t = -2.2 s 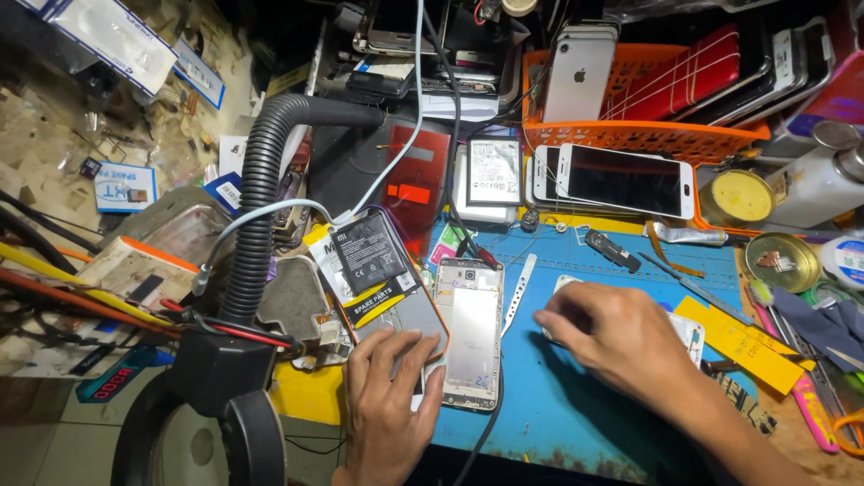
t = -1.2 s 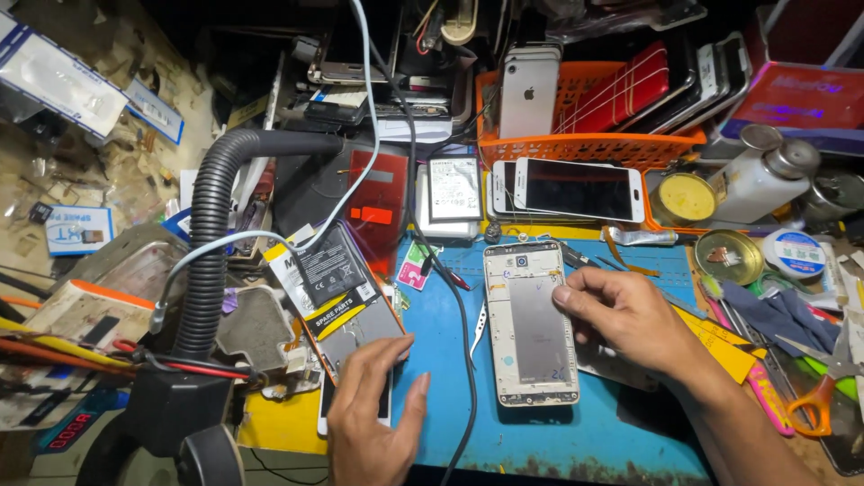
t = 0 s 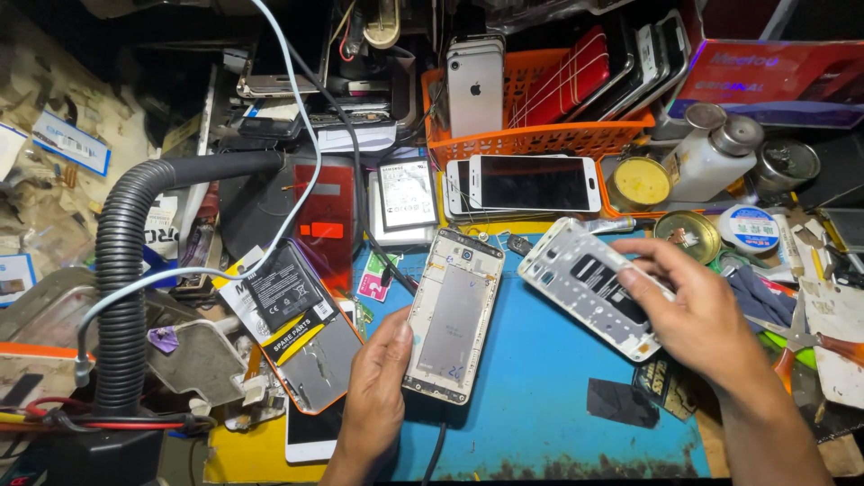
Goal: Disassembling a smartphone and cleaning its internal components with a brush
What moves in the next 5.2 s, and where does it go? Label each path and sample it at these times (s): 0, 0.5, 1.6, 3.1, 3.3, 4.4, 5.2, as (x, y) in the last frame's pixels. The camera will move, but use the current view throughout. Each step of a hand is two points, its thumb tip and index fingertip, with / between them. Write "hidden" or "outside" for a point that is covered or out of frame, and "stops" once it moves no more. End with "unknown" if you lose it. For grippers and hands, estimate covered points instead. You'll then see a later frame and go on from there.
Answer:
phone back cover: (452, 316) (508, 325) (533, 323) (516, 349) (515, 302) hidden (526, 343)
opened Samsung phone body with battery: (597, 288) (633, 291) (631, 260) (590, 385) (575, 388) (563, 367) (683, 312)
left hand: (406, 326)/(434, 302) (491, 366)/(477, 315) (503, 349)/(504, 302) (499, 338)/(502, 308) (519, 343)/(542, 318) (542, 345)/(551, 334) (491, 359)/(474, 345)
right hand: (630, 279)/(615, 252) (647, 338)/(615, 238) (640, 283)/(628, 246) (624, 431)/(631, 395) (624, 433)/(616, 403) (656, 313)/(662, 273) (742, 312)/(670, 269)

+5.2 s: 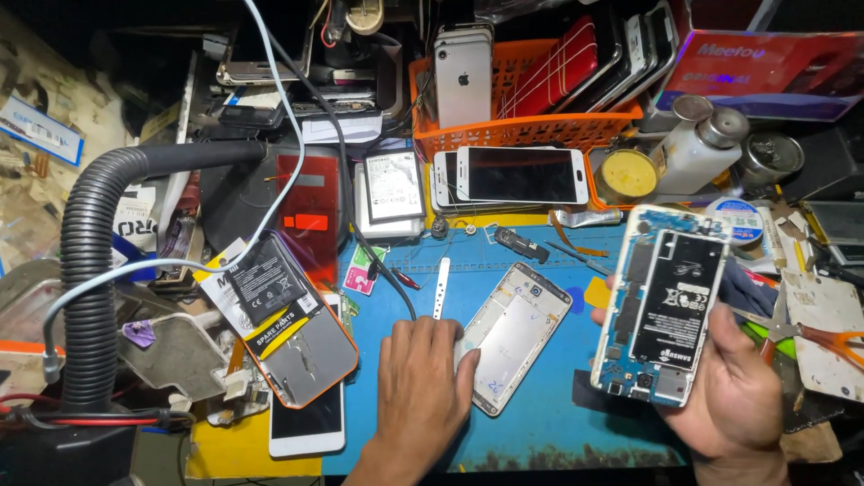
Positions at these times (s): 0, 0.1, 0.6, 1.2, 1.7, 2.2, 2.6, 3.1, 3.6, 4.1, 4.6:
phone back cover: (512, 337) (513, 336) (499, 328) (533, 317) (469, 253) (499, 295) (506, 310) (505, 317) (502, 320) (516, 317) (523, 321)
opened Samsung phone body with battery: (661, 306) (664, 308) (690, 307) (704, 295) (729, 292) (700, 276) (686, 267) (682, 278) (677, 276) (698, 280) (687, 296)
left hand: (476, 354)/(460, 340) (476, 353)/(460, 338) (462, 336)/(464, 321) (472, 345)/(491, 329) (413, 276)/(412, 265) (417, 272)/(460, 276) (427, 278)/(474, 277) (429, 282)/(476, 286) (426, 281)/(469, 284) (435, 284)/(481, 283) (441, 287)/(483, 272)
right hand: (722, 306)/(653, 263) (740, 309)/(637, 262) (739, 326)/(665, 245) (737, 315)/(687, 240) (773, 312)/(704, 231) (766, 290)/(672, 230) (759, 274)/(660, 231) (758, 283)/(651, 242) (752, 280)/(644, 241) (746, 297)/(674, 225) (697, 376)/(686, 287)

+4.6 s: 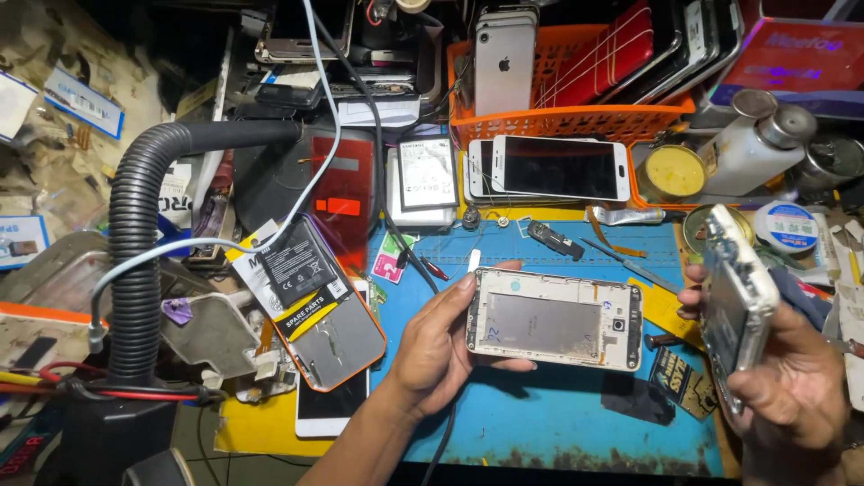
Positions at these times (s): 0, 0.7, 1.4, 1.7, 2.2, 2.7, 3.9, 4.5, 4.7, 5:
phone back cover: (555, 319) (487, 328) (489, 336) (491, 338) (491, 343) (535, 321) (444, 265) (478, 271) stops
opened Samsung phone body with battery: (736, 304) (572, 342) (568, 336) (572, 336) (569, 336) (633, 317) (566, 321) (576, 322) stops
pink and orange toothbrush: hidden (735, 349) (735, 349) (735, 349) (735, 349) hidden hidden (759, 318) (801, 315) (835, 322)
narrow yellow strip: hidden (712, 320) (712, 320) (712, 320) (712, 320) hidden hidden (737, 300) (779, 307) (777, 319)
left hand: (473, 280)/(515, 266) (486, 290)/(526, 280) (492, 291)/(533, 282) (495, 294)/(533, 285) (499, 295)/(537, 283) (481, 285)/(518, 271) (444, 314)/(440, 260) (496, 288)/(503, 264) (496, 283)/(506, 248) (477, 274)/(515, 257)
right hand: (741, 388)/(735, 294) (577, 396)/(571, 329) (569, 390)/(557, 323) (570, 388)/(561, 321) (569, 391)/(560, 322) (622, 370)/(642, 297) (617, 332)/(626, 287) (778, 348)/(778, 300) (835, 333)/(853, 289) (834, 329)/(842, 318)

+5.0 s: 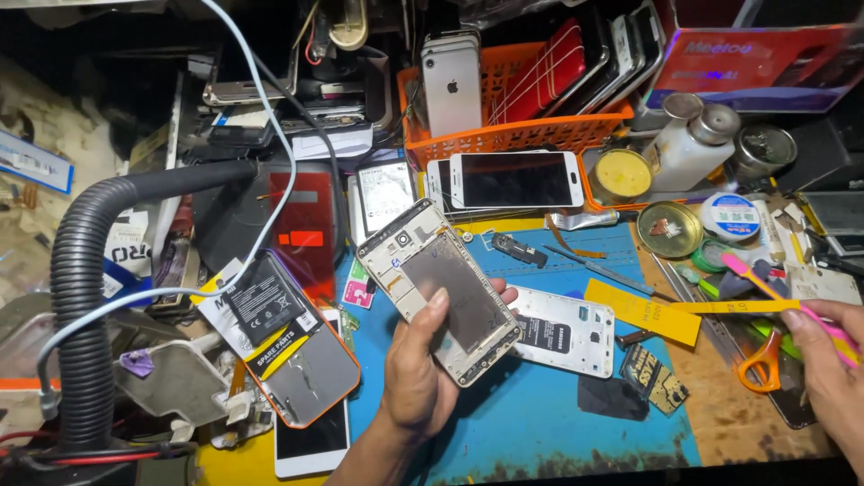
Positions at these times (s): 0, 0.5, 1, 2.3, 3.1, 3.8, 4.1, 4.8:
phone back cover: (439, 292) (428, 287) (420, 292) (390, 361) (396, 346) (405, 352) (411, 352) (423, 335)
pink and orange toothbrush: (787, 304) (762, 289) (757, 289) (514, 397) (551, 390) (493, 390) (566, 318) (537, 371)
narrow yellow strip: (736, 306) (691, 281) (635, 307) stops
left hand: (440, 297)/(478, 275) (362, 301)/(468, 266) (352, 301)/(470, 269) (336, 374)/(447, 347) (325, 343)/(395, 279) (350, 329)/(421, 288) (346, 327)/(423, 284) (357, 307)/(431, 277)
right hand: (786, 311)/(793, 300) (713, 319)/(732, 256) (707, 343)/(690, 293) (550, 416)/(497, 392) (566, 413)/(560, 380) (506, 406)/(497, 379) (562, 365)/(567, 331) (536, 410)/(524, 371)

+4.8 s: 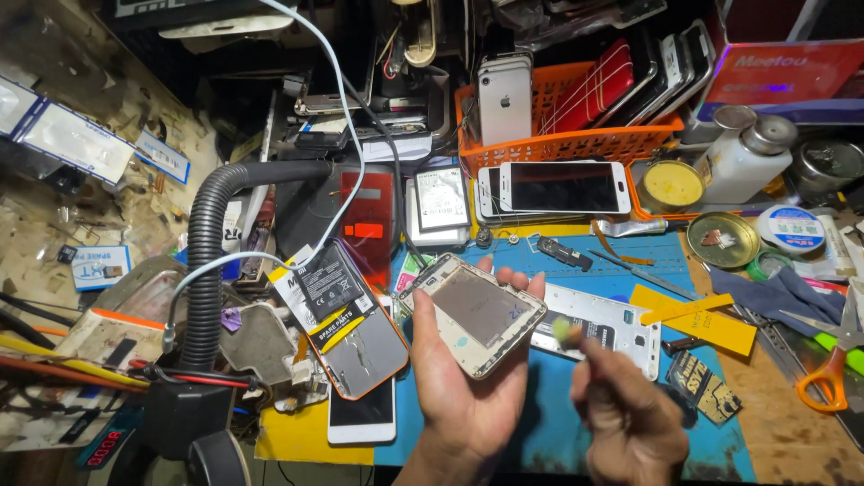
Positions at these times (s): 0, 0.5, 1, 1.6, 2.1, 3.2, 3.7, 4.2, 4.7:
phone back cover: (473, 315) (476, 318) (480, 305) (535, 328) (527, 347) (582, 349) (556, 298) (571, 308) (539, 297)
pink and orange toothbrush: (581, 347) (565, 359) (556, 387) (553, 409) (638, 384) (670, 372) (650, 403) (618, 397) (604, 397)
left hand: (415, 284)/(482, 263) (414, 290)/(482, 262) (413, 320)/(518, 248) (476, 290)/(577, 297) (483, 314)/(573, 330) (531, 328)/(607, 364) (493, 296)/(587, 304) (508, 298)/(611, 324) (478, 292)/(574, 288)
right hand: (578, 386)/(568, 348) (565, 391)/(557, 352) (608, 415)/(559, 378) (597, 443)/(544, 403) (663, 407)/(627, 373) (689, 397)/(658, 363) (674, 429)/(636, 390) (641, 418)/(612, 391) (631, 416)/(607, 388)

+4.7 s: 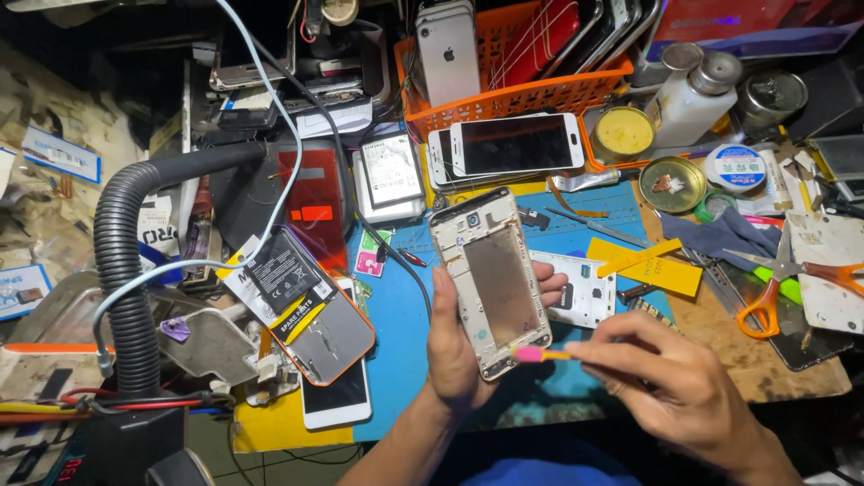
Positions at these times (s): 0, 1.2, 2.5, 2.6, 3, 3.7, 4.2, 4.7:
phone back cover: (491, 281) (440, 281) (468, 278) stops
opened Samsung phone body with battery: (567, 288) (567, 288) (543, 287) (529, 291) (548, 302) (574, 321) (525, 281) (510, 275)
pink and orange toothbrush: (567, 355) (592, 294) (652, 298) (641, 300) (587, 320) (709, 316) (652, 308) (578, 288)
left hand: (436, 270)/(533, 254) (396, 270)/(455, 241) (548, 294)/(559, 277) (538, 287)/(547, 287) (552, 325)/(540, 338) (527, 332)/(553, 291) (524, 277)/(530, 263) (506, 285)/(516, 277)
right hand: (592, 370)/(569, 347) (577, 333)/(583, 279) (599, 302)/(592, 276) (617, 307)/(627, 254) (590, 330)/(572, 282) (636, 323)/(638, 317) (660, 333)/(651, 277) (606, 311)/(586, 275)

